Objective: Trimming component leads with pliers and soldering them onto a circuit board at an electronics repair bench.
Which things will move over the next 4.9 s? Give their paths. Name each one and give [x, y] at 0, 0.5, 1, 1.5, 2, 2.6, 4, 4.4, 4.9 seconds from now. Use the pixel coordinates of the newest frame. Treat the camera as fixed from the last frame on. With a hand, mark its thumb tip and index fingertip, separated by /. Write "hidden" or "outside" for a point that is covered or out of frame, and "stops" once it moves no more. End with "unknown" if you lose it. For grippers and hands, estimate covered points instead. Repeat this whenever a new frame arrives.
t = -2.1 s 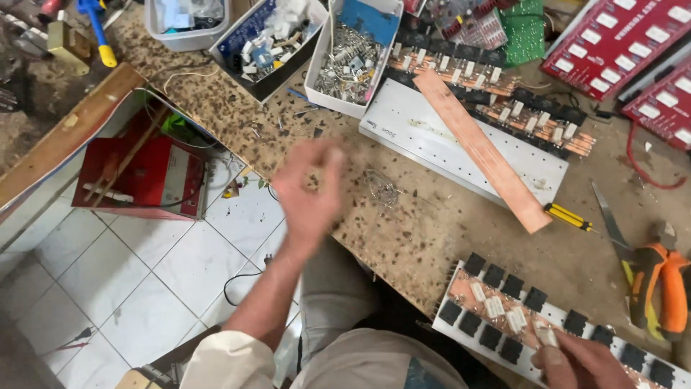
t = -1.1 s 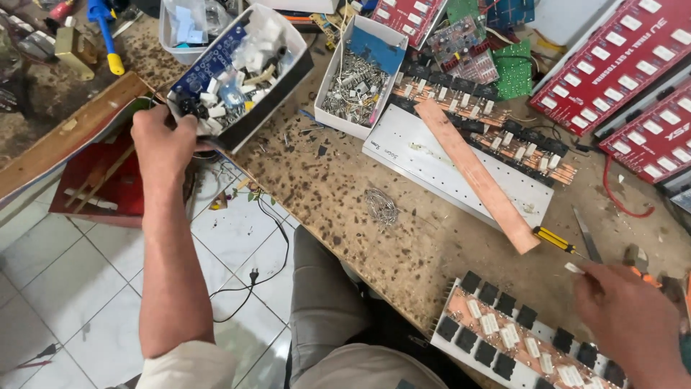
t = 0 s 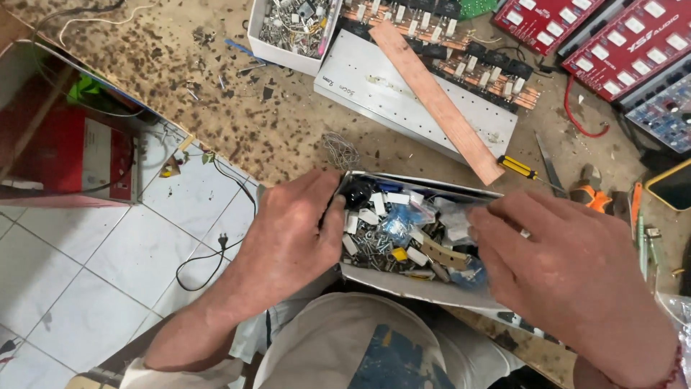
black-sided cardboard box of mixed components: [416, 238] [427, 246] [434, 245] [434, 244] [423, 235] [419, 236] hidden [271, 74] [271, 74]
white ceramic resistor: [525, 233] hidden hidden hidden [493, 227] [543, 239] [553, 269] [526, 290] [502, 275]
left hand: [332, 199]/[332, 208] [349, 206]/[355, 207] [351, 206]/[354, 212] [355, 204]/[353, 214] [342, 198]/[339, 211] [334, 200]/[332, 207] [309, 133]/[311, 120] [524, 293]/[542, 273] [500, 279]/[508, 265]
right hand: [482, 228]/[477, 223] [465, 244]/[446, 236] [452, 254]/[444, 246] [447, 247]/[450, 258] [500, 240]/[489, 216] [554, 248]/[543, 213] [565, 284]/[555, 260] [530, 300]/[521, 281] [519, 292]/[506, 282]

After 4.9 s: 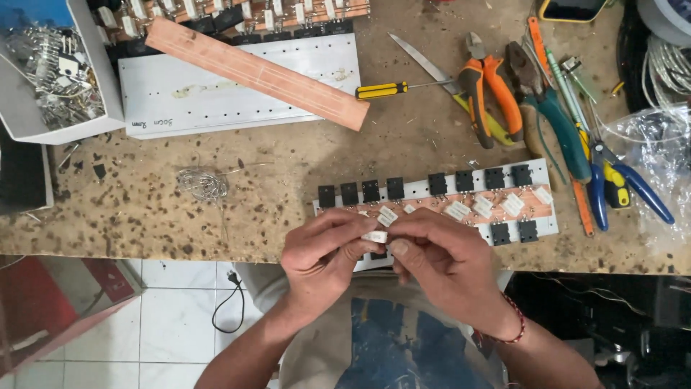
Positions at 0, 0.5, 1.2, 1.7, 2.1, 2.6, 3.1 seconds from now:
white ceramic resistor: [375, 237] [364, 302] [365, 274] [373, 282] [390, 287] [403, 296] [399, 275]
left hand: [375, 242]/[372, 225] [349, 303]/[352, 284] [342, 282]/[339, 255] [355, 274]/[357, 267] [374, 283]/[374, 257] [387, 286]/[384, 254] [408, 285]/[399, 260]
right hand: [397, 245]/[385, 239] [387, 307]/[375, 296] [384, 288]/[376, 269] [377, 295]/[370, 274] [401, 300]/[395, 279] [411, 307]/[419, 283] [406, 288]/[423, 277]

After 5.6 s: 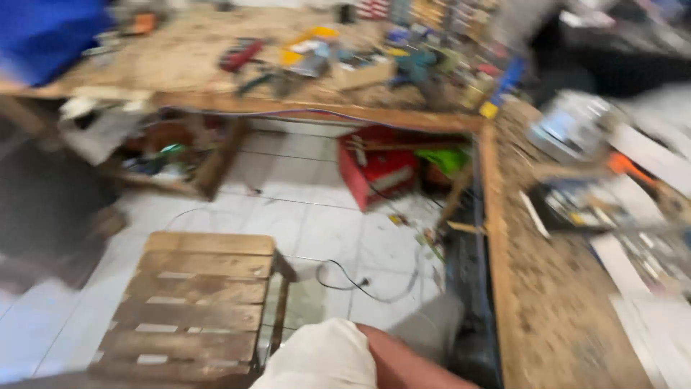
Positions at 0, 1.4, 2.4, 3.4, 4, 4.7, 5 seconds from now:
left hand: outside/[625, 387] outside outside outside outside outside outside
right hand: [538, 333]/[526, 331] outside outside outside outside outside outside

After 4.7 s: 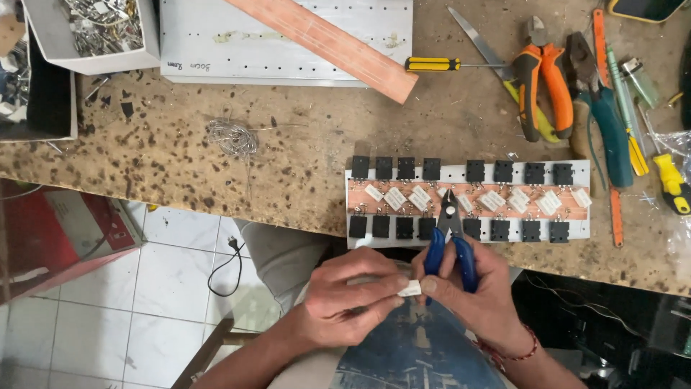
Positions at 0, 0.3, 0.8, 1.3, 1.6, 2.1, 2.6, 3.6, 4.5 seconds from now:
white ceramic resistor: [409, 289] [407, 288] [395, 270] [380, 253] [386, 259] [393, 279] [372, 269] [367, 260] [369, 257]
blue-handled flush cutters: [449, 240] [448, 249] [442, 233] [446, 216] [442, 233] [425, 227] [426, 288] [422, 286] [421, 284]
left hand: [403, 295]/[406, 282] [399, 291]/[403, 282] [384, 282]/[386, 264] [375, 269]/[370, 250] [378, 272]/[376, 254] [385, 287]/[390, 268] [365, 273]/[367, 258] [348, 261]/[363, 255] [354, 261]/[364, 260]
right hand: [425, 278]/[436, 281] [421, 284]/[437, 282] [414, 269]/[437, 268] [416, 249]/[431, 250] [408, 261]/[423, 267] [405, 275]/[427, 265] [418, 300]/[414, 303] [415, 306]/[425, 302] [416, 305]/[422, 296]

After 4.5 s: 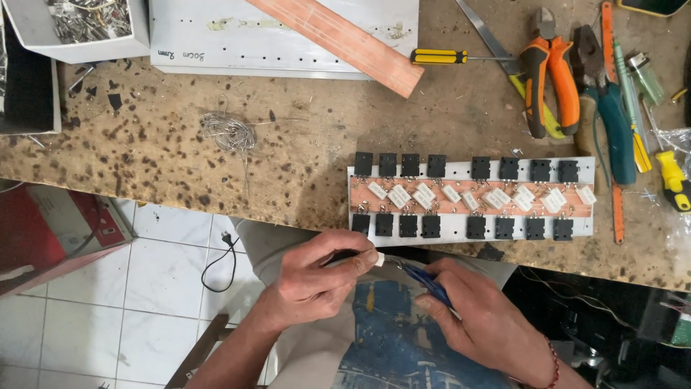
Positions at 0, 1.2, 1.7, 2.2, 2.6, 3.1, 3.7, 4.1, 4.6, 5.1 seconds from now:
white ceramic resistor: [378, 258] [383, 252] [399, 261] [395, 267] [379, 265] [383, 254] [374, 258] [359, 244] [372, 245] [352, 236]
blue-handled flush cutters: [426, 283] [442, 267] [434, 247] [431, 248] [422, 268] [419, 257] [542, 256] outside outside outside
left hand: [362, 261]/[373, 261] [385, 262]/[375, 246] [393, 281]/[393, 263] [394, 277]/[391, 257] [368, 265]/[382, 247] [383, 269]/[386, 239] [376, 262]/[392, 239] [355, 250]/[366, 225] [372, 250]/[381, 229] [357, 242]/[364, 220]
right hand: [421, 304]/[427, 295] [413, 283]/[410, 258] [408, 265]/[397, 249] [407, 277]/[398, 252] [408, 293]/[413, 259] [407, 281]/[422, 253] [566, 280]/[494, 234] outside outside/[690, 297] outside

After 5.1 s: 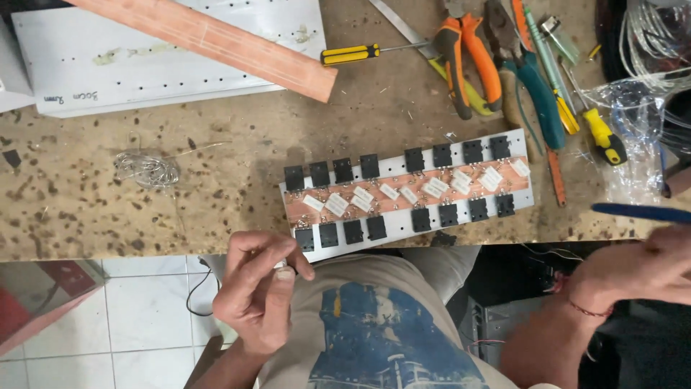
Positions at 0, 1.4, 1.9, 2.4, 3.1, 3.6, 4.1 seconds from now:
white ceramic resistor: [281, 265] [314, 268] [327, 273] [323, 274] [327, 283] [325, 286] [283, 267]
blue-handled flush cutters: [648, 214] [389, 346] [389, 275] [380, 278] [363, 313] [366, 315] [366, 298]
left hand: [288, 269]/[289, 246] [328, 276]/[311, 255] [336, 286]/[323, 259] [332, 288]/[320, 258] [325, 293]/[330, 263] [322, 293]/[328, 269] [295, 272]/[273, 252]
right hand: outside/[649, 258] [396, 347]/[356, 336] [375, 277]/[384, 234] [357, 286]/[357, 243] [361, 321]/[340, 329] [371, 317]/[352, 338] [352, 310]/[345, 322]

